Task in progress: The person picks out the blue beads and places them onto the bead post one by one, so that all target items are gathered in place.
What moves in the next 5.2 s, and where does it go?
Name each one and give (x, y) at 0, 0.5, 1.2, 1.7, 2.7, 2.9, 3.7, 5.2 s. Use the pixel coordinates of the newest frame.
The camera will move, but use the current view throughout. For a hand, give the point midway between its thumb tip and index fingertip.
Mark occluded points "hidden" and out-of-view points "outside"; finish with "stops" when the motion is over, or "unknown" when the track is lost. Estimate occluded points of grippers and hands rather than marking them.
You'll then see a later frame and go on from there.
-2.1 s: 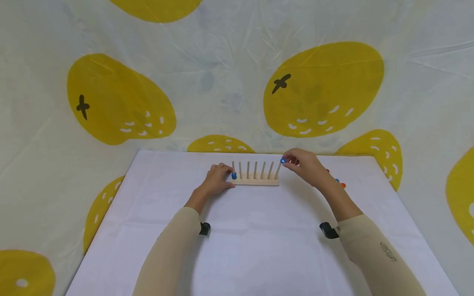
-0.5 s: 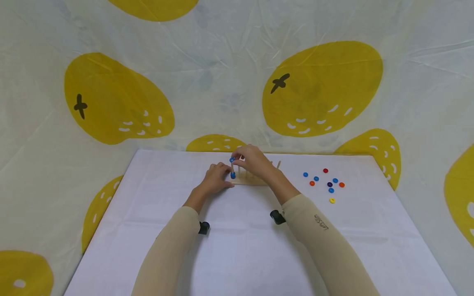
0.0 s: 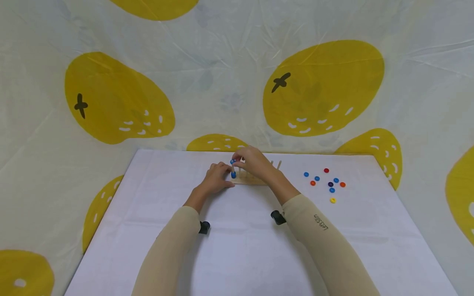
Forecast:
blue bead: (233, 161) (233, 162) (233, 172) stops
right hand: (237, 164) (238, 164) (239, 162) (253, 157) (327, 172) (335, 178) (339, 192) (340, 192)

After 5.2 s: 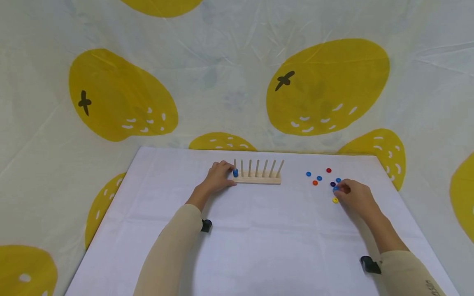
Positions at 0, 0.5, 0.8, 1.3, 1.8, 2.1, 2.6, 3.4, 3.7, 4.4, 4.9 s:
blue bead: (335, 188) (329, 177) (319, 170) (291, 161) (266, 155) (258, 156) (242, 155) (234, 159) (234, 160) (236, 169) (236, 169)
right hand: (342, 192) (335, 180) (325, 173) (297, 163) (271, 157) (262, 157) (246, 157) (239, 162) (240, 162) (241, 161) (250, 156)

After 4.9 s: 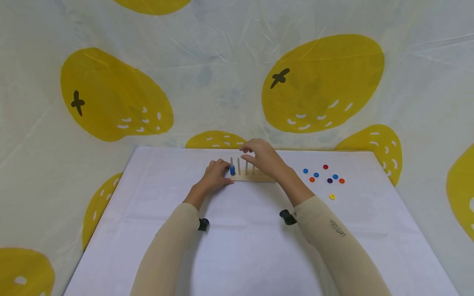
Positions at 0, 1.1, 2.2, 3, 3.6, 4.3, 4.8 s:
blue bead: (305, 171) (305, 171) (305, 171) (306, 171) (301, 161) (272, 151) (247, 152)
right hand: (246, 155) (305, 154) (311, 171) (312, 172) (307, 164) (277, 152) (251, 153)

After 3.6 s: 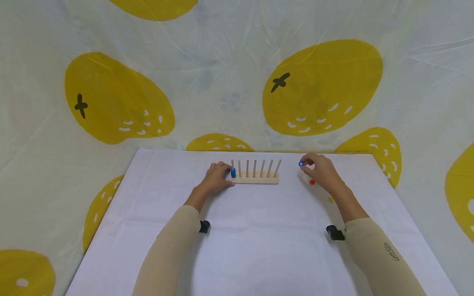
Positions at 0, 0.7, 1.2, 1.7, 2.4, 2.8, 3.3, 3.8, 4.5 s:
blue bead: (301, 164) (273, 153) (248, 154) (235, 156) (232, 160) (232, 161) (232, 161) (233, 168) (233, 168)
right hand: (307, 166) (277, 155) (252, 156) (240, 159) (236, 163) (237, 163) (238, 163) (241, 160) (279, 161)

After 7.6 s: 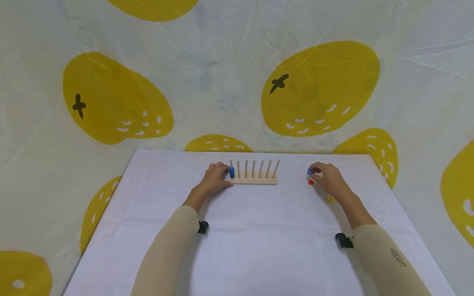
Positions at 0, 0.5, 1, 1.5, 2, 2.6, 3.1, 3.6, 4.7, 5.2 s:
blue bead: (310, 172) (296, 162) (279, 151) (249, 152) (235, 156) (231, 161) (232, 161) (231, 161) (232, 167) (232, 167)
right hand: (315, 174) (302, 164) (283, 153) (254, 153) (240, 158) (235, 163) (236, 164) (237, 163) (267, 159) (307, 162)

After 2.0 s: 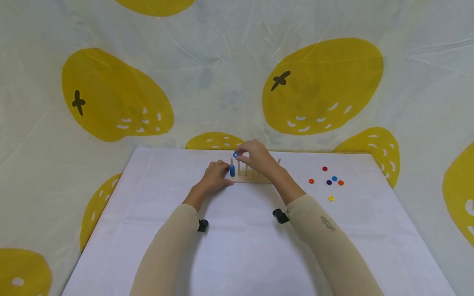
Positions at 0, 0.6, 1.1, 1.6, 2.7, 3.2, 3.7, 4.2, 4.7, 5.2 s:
blue bead: (236, 155) (231, 159) (232, 159) (231, 159) (232, 165) stops
right hand: (240, 156) (236, 161) (236, 162) (237, 162) (267, 157) (308, 161) (335, 168) (342, 174) (340, 179) (340, 180)

